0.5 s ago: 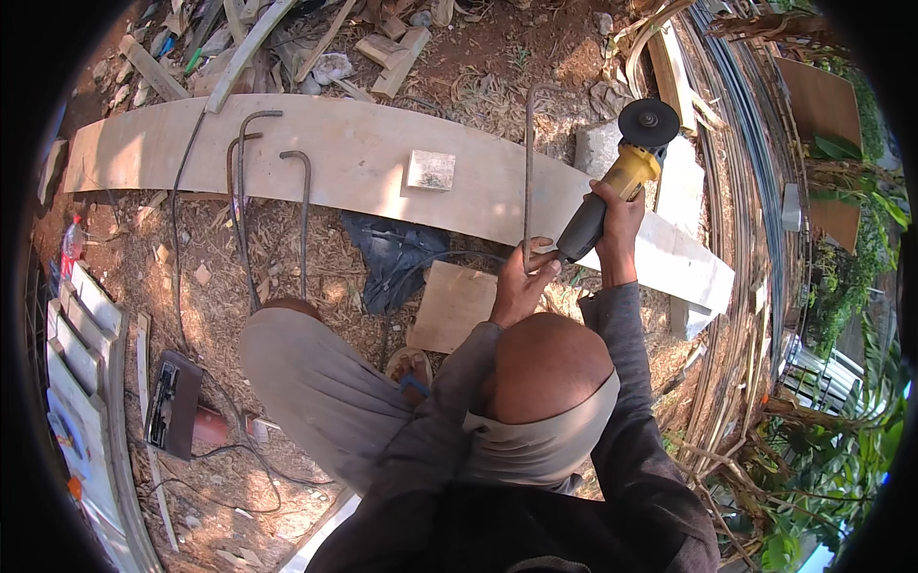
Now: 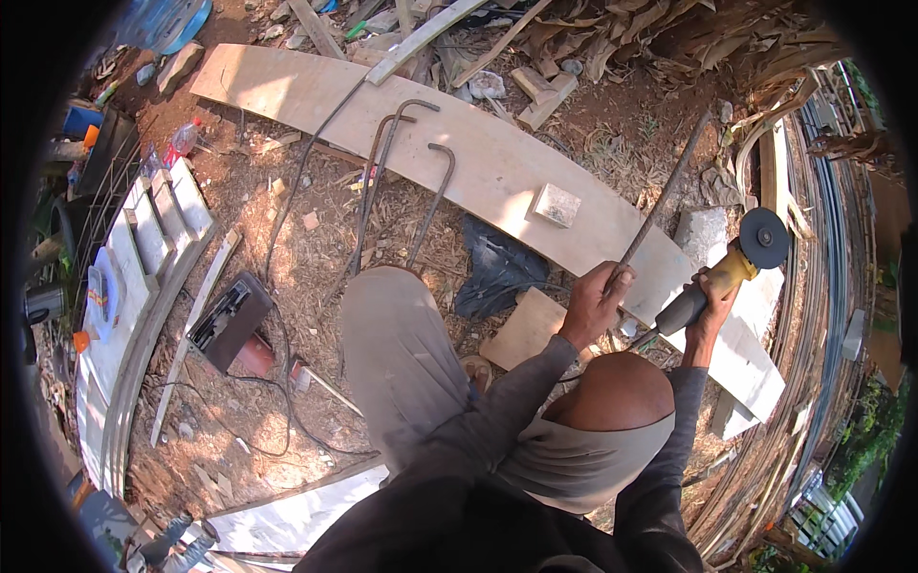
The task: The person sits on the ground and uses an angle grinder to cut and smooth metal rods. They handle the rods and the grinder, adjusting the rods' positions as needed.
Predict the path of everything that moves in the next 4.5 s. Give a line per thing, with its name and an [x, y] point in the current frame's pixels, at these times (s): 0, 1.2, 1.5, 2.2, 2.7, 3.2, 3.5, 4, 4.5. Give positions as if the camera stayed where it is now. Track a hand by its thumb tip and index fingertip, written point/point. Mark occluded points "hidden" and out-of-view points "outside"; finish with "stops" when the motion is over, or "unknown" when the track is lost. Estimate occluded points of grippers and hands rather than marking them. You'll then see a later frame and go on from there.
yellow angle grinder: [729, 272] [680, 294] stops
hooked metal rod: [650, 219] [420, 189] [454, 199] [499, 205] stops
cream power socket strip: hidden hidden hidden [630, 439] [621, 434] [598, 397] [590, 392] [589, 377] [512, 277]
black power cord with plug: [610, 361] [610, 361] [610, 361] [610, 361] [610, 361] [632, 407] [642, 415] [676, 418] [794, 394]
left hand: [632, 273]/[632, 272] [371, 248]/[378, 255] [349, 239]/[355, 247] [291, 205]/[297, 206] [423, 139]/[418, 135] [590, 360]/[588, 354] [607, 388]/[603, 386] [603, 368]/[593, 368] [515, 298]/[522, 248]
right hand: [704, 276]/[722, 263] [665, 309]/[678, 293] [665, 308]/[686, 289] [644, 454]/[648, 455] [622, 446]/[627, 446] [594, 413]/[590, 418] [580, 407]/[573, 406] [611, 430]/[601, 432] [838, 478]/[842, 473]

